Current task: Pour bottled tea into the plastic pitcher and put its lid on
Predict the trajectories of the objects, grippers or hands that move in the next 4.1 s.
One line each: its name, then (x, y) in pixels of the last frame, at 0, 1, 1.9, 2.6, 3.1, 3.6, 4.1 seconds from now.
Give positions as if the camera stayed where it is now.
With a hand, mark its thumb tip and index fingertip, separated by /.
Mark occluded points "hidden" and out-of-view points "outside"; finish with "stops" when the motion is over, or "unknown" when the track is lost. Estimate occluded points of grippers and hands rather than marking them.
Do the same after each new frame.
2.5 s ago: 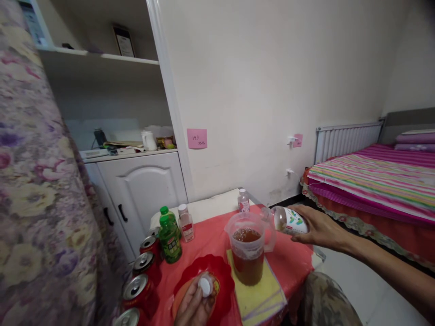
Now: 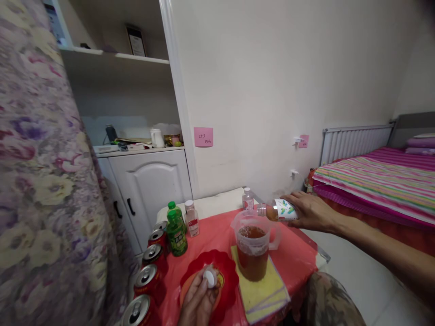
clear tea bottle with white leaf-print label: (281, 210) (281, 209) (279, 208) (279, 206) (278, 203) stops
right hand: (290, 220)/(281, 201) (289, 218)/(280, 197) (286, 218)/(278, 198) (287, 215)/(278, 198) (285, 213)/(278, 196) stops

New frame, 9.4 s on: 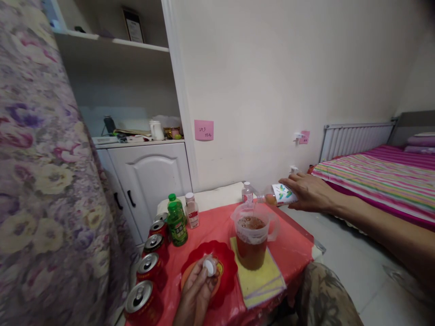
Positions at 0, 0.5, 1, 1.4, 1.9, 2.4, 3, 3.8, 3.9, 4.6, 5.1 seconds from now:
clear tea bottle with white leaf-print label: (281, 194) (280, 194) (278, 193) (278, 192) (277, 191) (275, 191) (274, 190) (270, 191) (270, 191) (267, 191) (264, 192)
right hand: (286, 203)/(280, 186) (287, 202)/(280, 185) (284, 201)/(278, 185) (283, 200)/(278, 184) (288, 197)/(277, 183) (287, 195)/(276, 182) (284, 193)/(274, 181) (282, 193)/(269, 181) (282, 193)/(269, 182) (280, 188)/(265, 182) (274, 188)/(260, 184)

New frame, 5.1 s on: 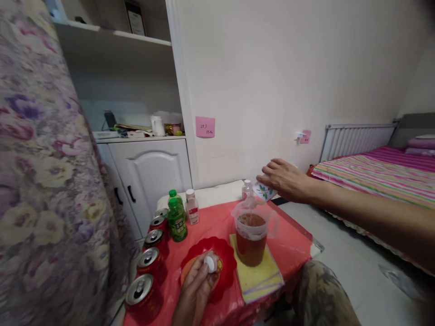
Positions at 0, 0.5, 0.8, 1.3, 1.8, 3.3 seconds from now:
clear tea bottle with white leaf-print label: (264, 190) (263, 192) (263, 192) (265, 195) (264, 195) (283, 275)
white bottle cap: (210, 264) (210, 264) (210, 264) (211, 264) (210, 265) (222, 272)
left hand: (207, 264)/(209, 255) (207, 265)/(208, 255) (207, 264)/(209, 255) (207, 265)/(209, 256) (208, 265)/(209, 256) (219, 272)/(220, 263)
right hand: (275, 186)/(261, 182) (271, 186)/(260, 183) (274, 186)/(261, 183) (271, 188)/(261, 186) (272, 191)/(262, 188) (297, 302)/(270, 263)

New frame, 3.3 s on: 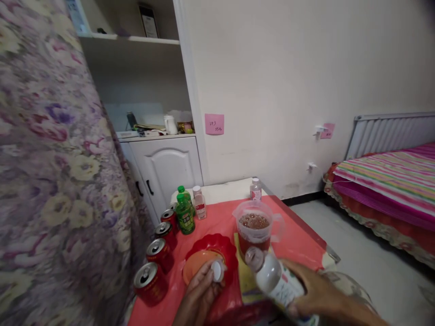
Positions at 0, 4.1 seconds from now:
clear tea bottle with white leaf-print label: (280, 284) (253, 319)
white bottle cap: (217, 271) (237, 298)
left hand: (213, 271)/(216, 261) (245, 302)/(244, 289)
right hand: (291, 316)/(268, 269) outside/(241, 307)

